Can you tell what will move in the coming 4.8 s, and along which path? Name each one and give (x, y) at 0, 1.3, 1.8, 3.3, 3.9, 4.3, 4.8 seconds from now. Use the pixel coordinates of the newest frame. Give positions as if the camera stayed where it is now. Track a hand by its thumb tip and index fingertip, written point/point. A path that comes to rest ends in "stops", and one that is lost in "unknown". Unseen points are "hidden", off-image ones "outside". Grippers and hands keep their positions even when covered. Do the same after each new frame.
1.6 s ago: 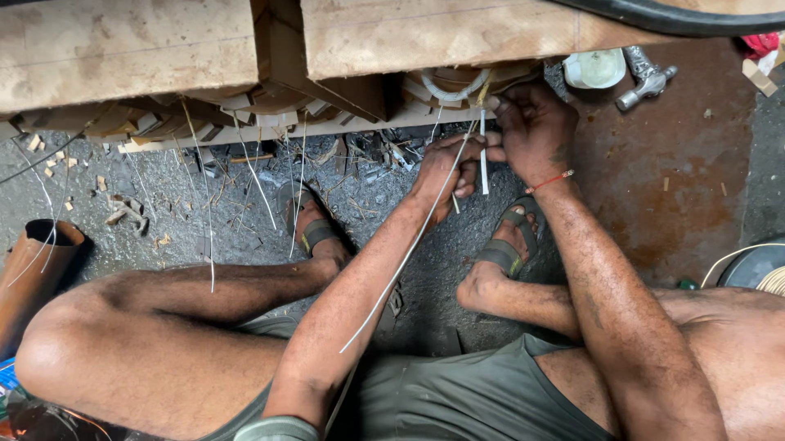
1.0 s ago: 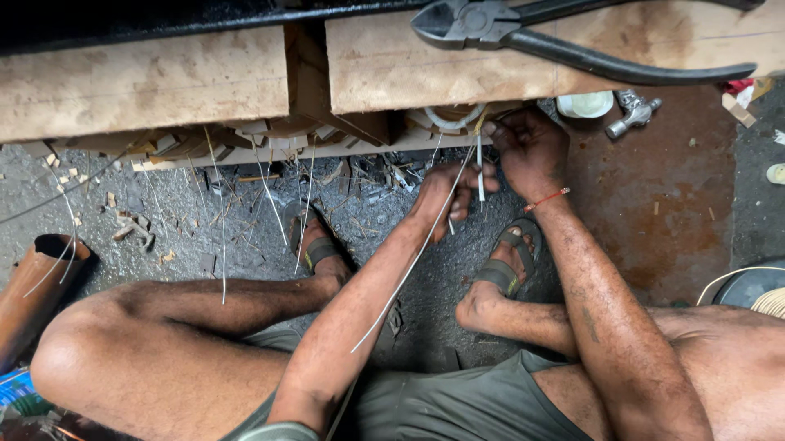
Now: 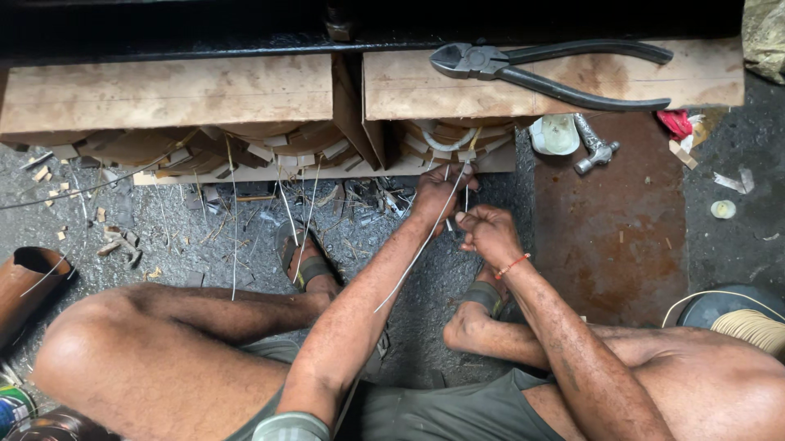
white-sleeved coil lead wire: (443, 202) (415, 220) (426, 228) (437, 199) (442, 185) (441, 193) (434, 203)
left hand: (469, 165)/(475, 168) (395, 223)/(400, 219) (423, 236)/(428, 233) (438, 180)/(448, 181) (452, 169)/(448, 168) (437, 191)/(446, 195) (437, 179)/(447, 185)
right hand: (458, 214)/(462, 227) (418, 195)/(415, 194) (424, 212)/(421, 210) (458, 170)/(463, 168) (454, 162)/(459, 159) (452, 161)/(459, 160) (430, 233)/(431, 225)

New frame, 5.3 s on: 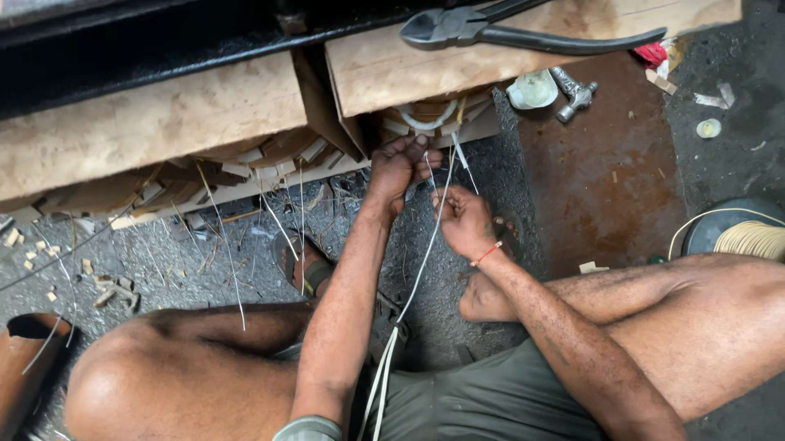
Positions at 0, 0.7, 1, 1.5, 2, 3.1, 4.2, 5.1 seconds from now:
white-sleeved coil lead wire: (429, 165) (417, 168) (426, 154) (418, 148) (420, 145) (424, 140) (428, 135) (433, 142)
white-sleeved coil lead wire: (462, 159) (455, 160) (447, 166) (448, 155) (448, 150) (438, 136) (430, 132) (435, 138)
left hand: (423, 139)/(430, 144) (418, 149)/(421, 142) (417, 146)/(425, 143) (419, 156)/(417, 146) (428, 150)/(425, 143) (430, 145)/(429, 137) (430, 141)/(433, 132) (426, 134)/(431, 129)
right hand: (437, 205)/(431, 199) (448, 152)/(445, 155) (447, 143)/(441, 144) (443, 141)/(440, 142) (444, 141)/(442, 140) (455, 157)/(442, 144) (441, 150)/(443, 144) (448, 146)/(450, 152)

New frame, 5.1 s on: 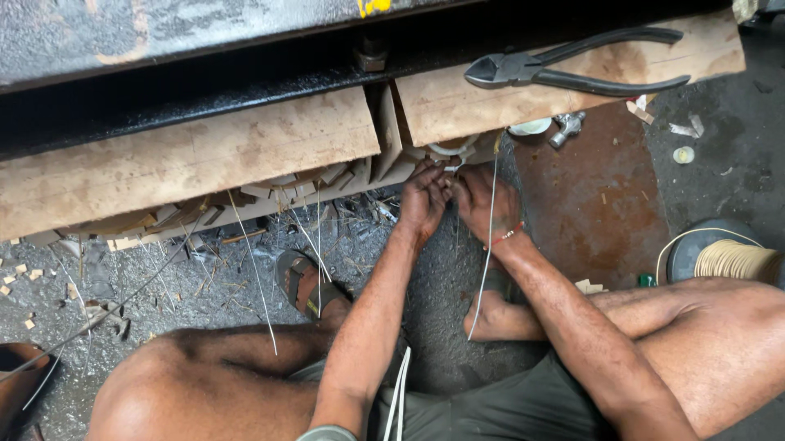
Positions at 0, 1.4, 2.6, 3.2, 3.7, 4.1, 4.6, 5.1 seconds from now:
right hand: (462, 175)/(463, 180) (463, 172)/(452, 175) (465, 167)/(451, 172) (466, 173)/(451, 181) (466, 173)/(452, 180) (468, 188)/(462, 192) (474, 196)/(468, 197) (457, 178)/(445, 181)

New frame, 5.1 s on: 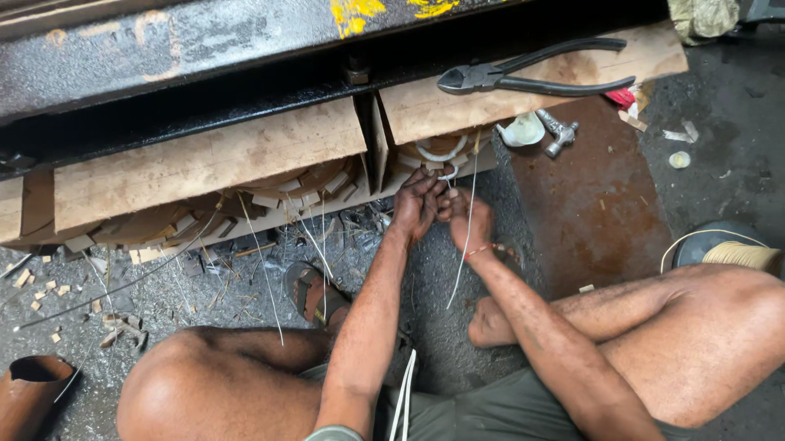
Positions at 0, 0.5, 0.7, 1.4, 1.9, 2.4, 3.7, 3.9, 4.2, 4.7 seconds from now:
black-handled cutting pliers: (521, 74) (521, 74) (521, 74) (510, 211) (493, 202) (481, 197) (665, 145) (568, 74) (527, 56) (531, 61)
left hand: (431, 174)/(439, 167) (455, 174)/(441, 164) (454, 187)/(447, 168) (461, 201)/(461, 191) (458, 195)/(461, 200) (450, 196)/(450, 194) (443, 172)/(446, 171) (423, 164)/(437, 165) (468, 238)/(478, 237) (226, 241)/(226, 256)
right hand: (452, 186)/(442, 190) (546, 153)/(578, 119) (545, 111)/(557, 86) (512, 226)/(522, 216) (480, 213)/(496, 206) (477, 211)/(488, 198) (602, 157)/(642, 119) (551, 121)/(599, 53) (527, 97)/(539, 35) (403, 339)/(400, 321)

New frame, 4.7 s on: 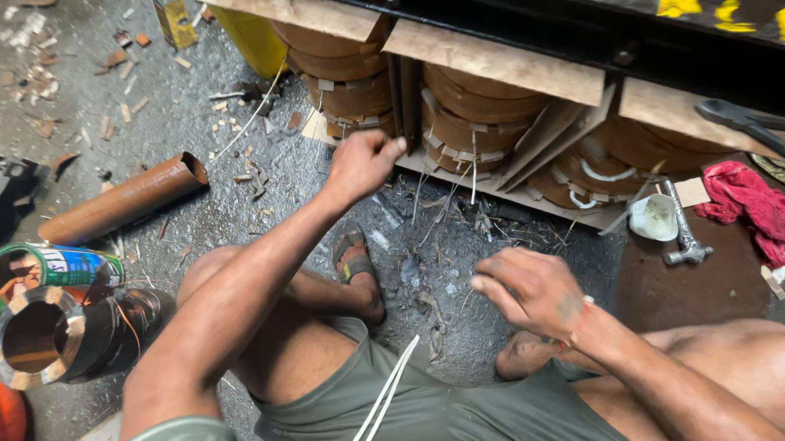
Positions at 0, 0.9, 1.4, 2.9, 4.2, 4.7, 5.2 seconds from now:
folded length of white insulating sleeving: (388, 388) (388, 388) (388, 388) (373, 351) (371, 348) (370, 348) (416, 297)
left hand: (404, 143)/(388, 157) (396, 180)/(391, 176) (455, 142)/(455, 154) (425, 286)/(438, 281) (413, 284)/(422, 291) (412, 287)/(423, 292) (402, 295)/(409, 291)
right hand: (488, 287)/(491, 274) (377, 368)/(375, 372) (491, 251)/(484, 247) (441, 276)/(436, 265) (485, 248)/(476, 244) (487, 250)/(476, 245) (747, 196)/(784, 186)

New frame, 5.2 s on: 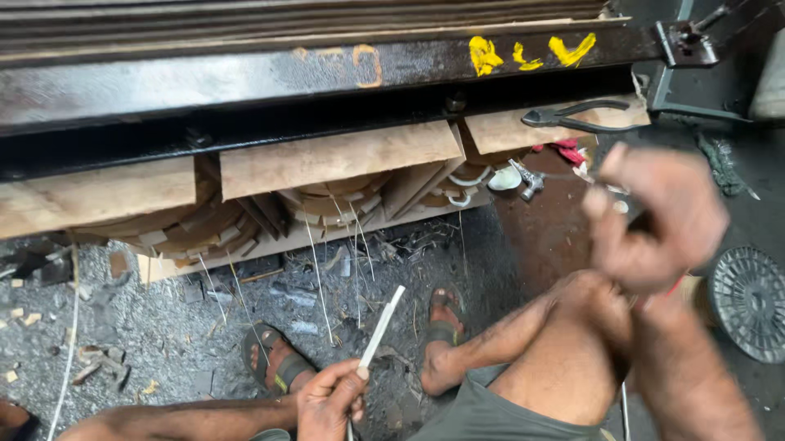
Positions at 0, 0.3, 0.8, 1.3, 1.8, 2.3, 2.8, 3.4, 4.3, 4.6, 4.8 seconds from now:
black-handled cutting pliers: (570, 118) (569, 113) (488, 247) (426, 351) (401, 359) (397, 374) (395, 385) (389, 375) (409, 402) (428, 330) (528, 199)
folded length of white insulating sleeving: (365, 361) (380, 336) (376, 410) (370, 423) (373, 431) outside (356, 437) (356, 437) (372, 437) (362, 434) (361, 418)
left hand: (358, 379)/(361, 369) (364, 364)/(366, 352) (371, 358)/(376, 344) (358, 360)/(362, 342) (358, 361)/(363, 348) (366, 374)/(361, 348) (359, 390)/(371, 367) (357, 384)/(366, 362) (382, 417)/(396, 387) (371, 395)/(370, 350) (362, 384)/(377, 354)
right hand: (592, 190)/(608, 173) (564, 157)/(593, 97) (527, 247)/(554, 239) (430, 365)/(437, 356) (401, 380)/(400, 362) (407, 386)/(417, 383) (409, 401)/(411, 393) (402, 392)/(410, 381) (409, 423)/(400, 401) (427, 348)/(427, 324) (521, 227)/(521, 186)

